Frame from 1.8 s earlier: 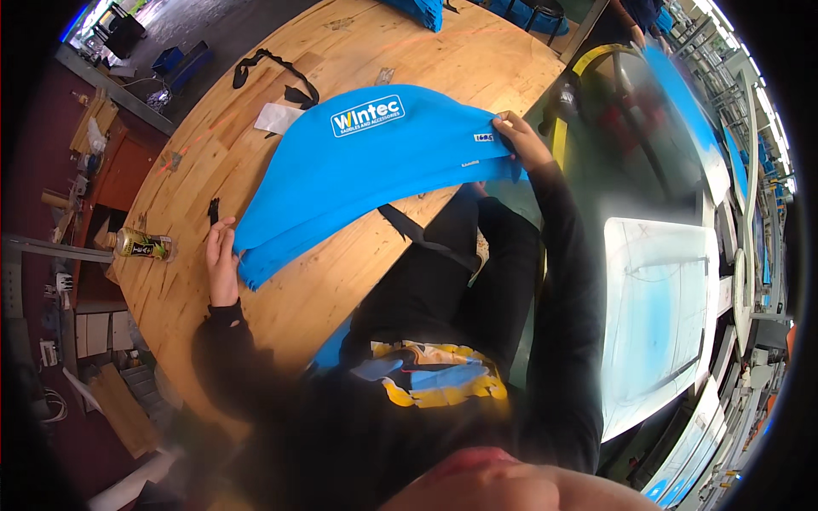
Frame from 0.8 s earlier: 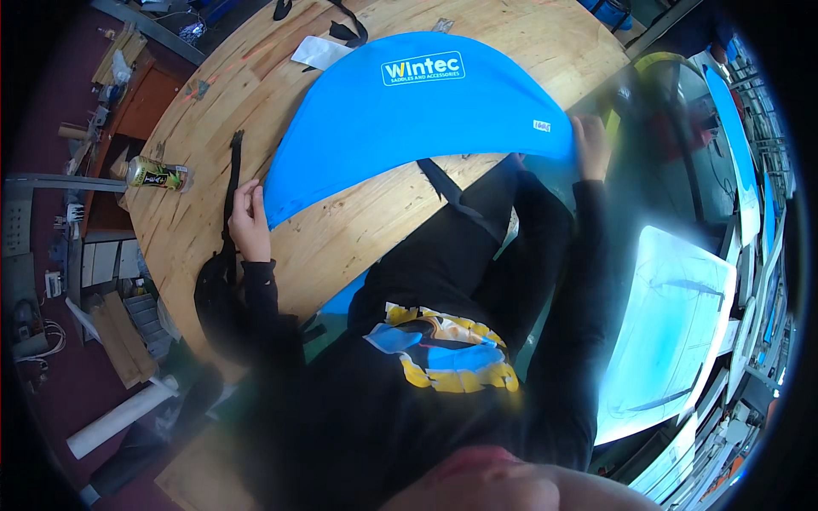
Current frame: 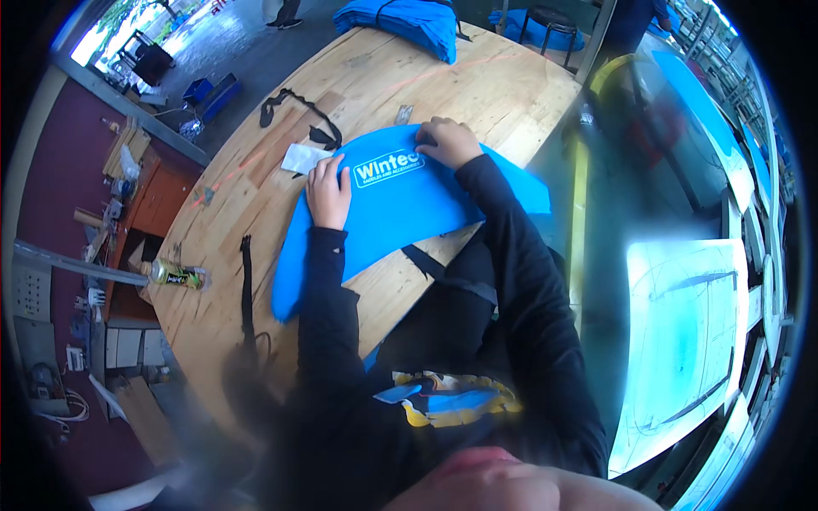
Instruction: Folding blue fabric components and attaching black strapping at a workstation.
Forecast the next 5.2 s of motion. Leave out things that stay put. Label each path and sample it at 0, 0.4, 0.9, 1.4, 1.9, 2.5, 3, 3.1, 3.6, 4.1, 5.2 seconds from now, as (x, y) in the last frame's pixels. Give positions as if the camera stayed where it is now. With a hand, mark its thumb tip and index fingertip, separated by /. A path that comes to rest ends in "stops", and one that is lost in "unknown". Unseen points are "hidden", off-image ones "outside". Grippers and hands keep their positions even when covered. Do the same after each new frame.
blue Wintec fabric panel: hidden hidden hidden (668, 355) (668, 355) (668, 355) (668, 355) (668, 355) (668, 355) (665, 352) (625, 376)
left hand: (346, 165)/(342, 152) (349, 168)/(344, 151) (348, 171)/(344, 154) (344, 175)/(339, 159) (337, 168)/(326, 177) (356, 171)/(357, 156) (323, 217)/(318, 191) (305, 226)/(300, 201) (504, 205)/(513, 187) (642, 249)/(644, 240) (604, 270)/(612, 261)
right hand: (419, 149)/(422, 141) (423, 147)/(422, 139) (422, 149)/(419, 137) (423, 140)/(421, 138) (420, 141)/(425, 134) (398, 169)/(394, 153) (502, 181)/(504, 156) (521, 191)/(524, 168) (611, 341)/(613, 330) (637, 430)/(644, 433) (695, 380)/(691, 380)

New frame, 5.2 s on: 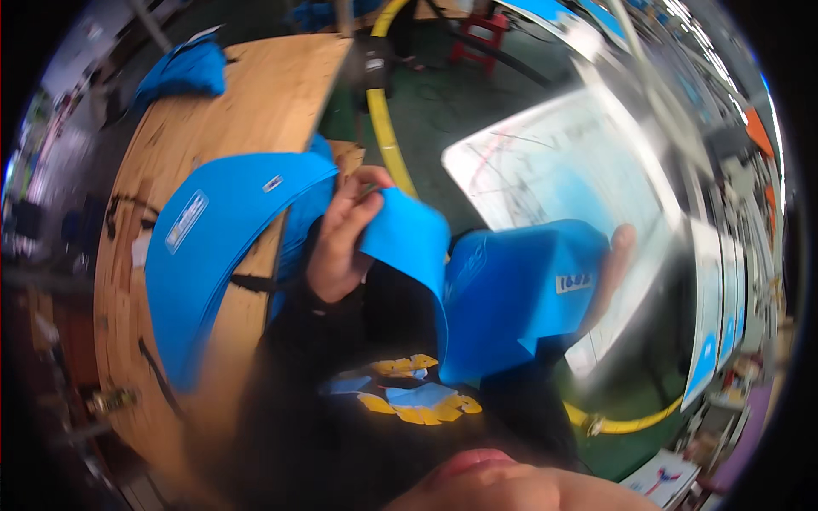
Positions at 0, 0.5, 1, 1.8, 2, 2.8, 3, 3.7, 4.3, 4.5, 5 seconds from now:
blue Wintec fabric panel: (483, 294) (181, 213) (151, 224) (213, 234) (215, 235) stops
left hand: (375, 198)/(384, 182) (92, 322)/(83, 304) (88, 335)/(80, 320) (156, 358)/(157, 350) (161, 366)/(161, 358) (164, 347)/(158, 338) (198, 259)/(183, 243) (182, 249)/(165, 235) (166, 236)/(161, 225) (164, 234)/(162, 229) (162, 237)/(156, 235)
right hand: (606, 242)/(601, 245) (252, 55)/(246, 48) (203, 67)/(199, 70) (283, 146)/(283, 144) (289, 143)/(289, 138) (298, 151)/(299, 146) (225, 210)/(220, 189) (284, 163)/(281, 146) (532, 225)/(524, 213) (608, 249)/(610, 239) (621, 288)/(629, 281)

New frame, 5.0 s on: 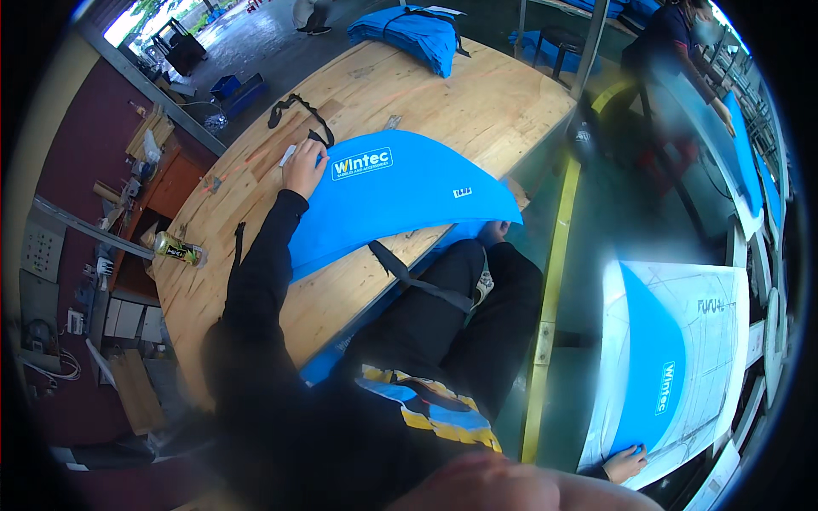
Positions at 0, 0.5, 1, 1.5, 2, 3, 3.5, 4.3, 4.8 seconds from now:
blue Wintec fabric panel: (649, 381) (649, 381) (654, 380) (661, 327) (537, 322) (550, 365) (374, 142) (379, 197) (377, 200)
left hand: (326, 159)/(322, 154) (337, 176)/(343, 159) (349, 220)/(350, 194) (525, 310)/(552, 280) (499, 313)/(505, 286) (421, 335)/(427, 307) (268, 210)/(268, 190) (269, 258)/(266, 237) (263, 264)/(262, 250)
right hand: (639, 446)/(649, 445) (626, 468)/(634, 468) (650, 453)/(648, 456) (658, 335)/(659, 323) (623, 300)/(598, 272) (660, 285)/(687, 210) (530, 57)/(522, 64) (507, 186)/(514, 187) (515, 177)/(525, 172)

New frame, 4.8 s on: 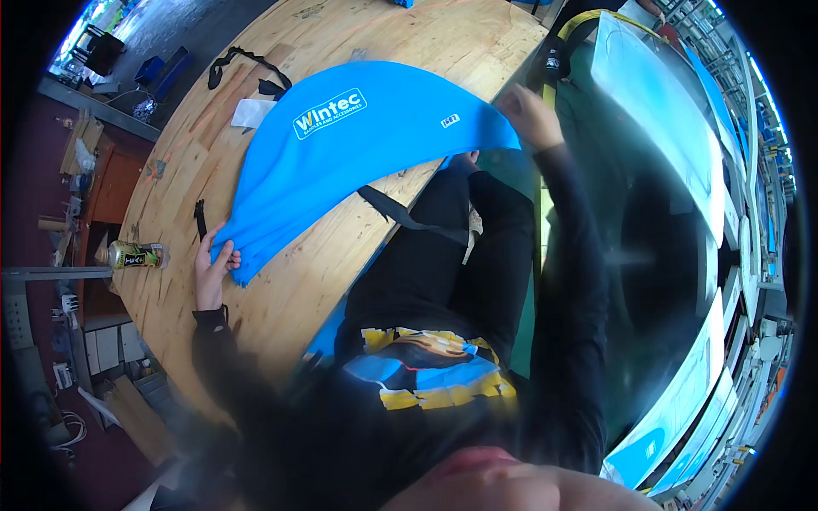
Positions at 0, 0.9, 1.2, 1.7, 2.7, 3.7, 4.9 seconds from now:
blue Wintec fabric panel: (345, 143) (333, 155) (352, 119) stops
blue Wintec fabric panel: (635, 457) (635, 457) (635, 457) (635, 457) (667, 298) (668, 204) (587, 47)
left hand: (229, 241)/(224, 225) (237, 244)/(228, 228) (245, 249)/(226, 228) (296, 203)/(290, 173) (219, 151)/(213, 140) (410, 158)/(397, 107) (388, 212)/(380, 196)
right hand: (497, 104)/(507, 99) (303, 91)/(302, 85) (308, 139)/(308, 112) (468, 122)/(478, 97) (637, 377)/(647, 381) (673, 207)/(683, 187) (716, 63)/(698, 29)

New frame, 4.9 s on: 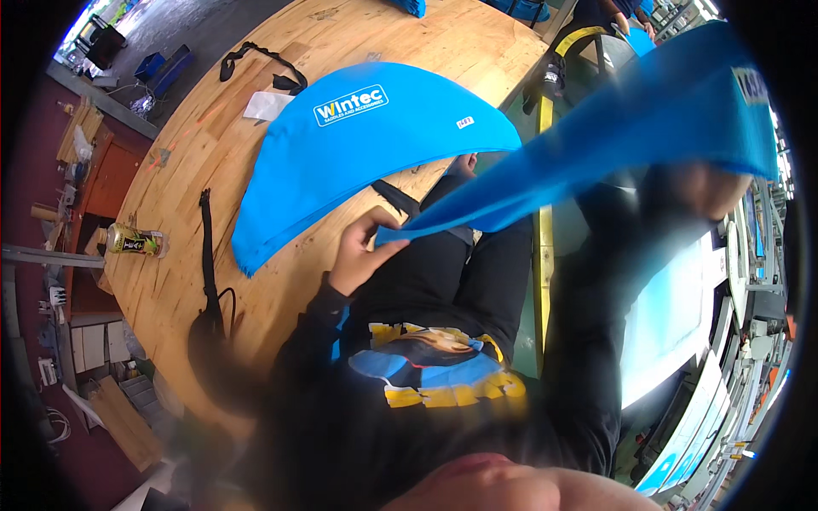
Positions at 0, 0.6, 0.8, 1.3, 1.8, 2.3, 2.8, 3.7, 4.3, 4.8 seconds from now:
blue Wintec fabric panel: (601, 134) (320, 71) (300, 90) (368, 160) (337, 97) (361, 134) (368, 135) stops
blue Wintec fabric panel: hidden hidden hidden hidden hidden hidden hidden (663, 371) (663, 371) (659, 301)
left hand: (403, 240)/(396, 226) (190, 133)/(186, 127) (191, 173)/(183, 173) (206, 186)/(197, 185) (197, 205)/(192, 209) (225, 234)/(217, 236) (236, 256)/(231, 256) (306, 127)/(299, 101) (383, 93)/(384, 69) (478, 103)/(483, 67)
right hand: (705, 107)/(692, 73) outside (466, 12)/(456, 5) (463, 47)/(452, 43) (457, 48)/(452, 49) (477, 90)/(476, 90) (493, 110)/(500, 108) (564, 271)/(567, 260) (640, 349)/(647, 346) (643, 380)/(645, 385)

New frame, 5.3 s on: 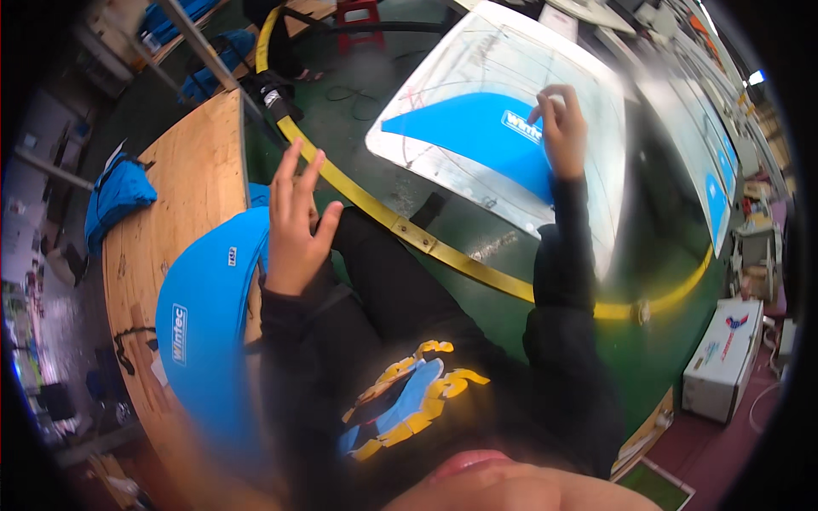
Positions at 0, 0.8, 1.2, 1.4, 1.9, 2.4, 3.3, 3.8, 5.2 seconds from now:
blue Wintec fabric panel: (505, 138) (486, 133) (217, 201) (211, 281) (127, 351) (191, 332) (134, 301) (200, 333) (208, 346)
left hand: (330, 203)/(316, 159) (363, 227)/(352, 187) (339, 200)/(303, 175) (297, 224)/(282, 217) (293, 291)/(282, 285) (169, 410)/(165, 407) (147, 404)/(137, 395) (235, 446)/(226, 432) (255, 455)/(247, 449)
right hand: (539, 104)/(543, 102) (503, 105)/(497, 106) (294, 77)/(269, 83) (232, 51)/(198, 61) (221, 10)/(188, 39) (154, 170)/(150, 179) (145, 188)/(146, 191) (237, 190)/(234, 198) (165, 341)/(158, 339)

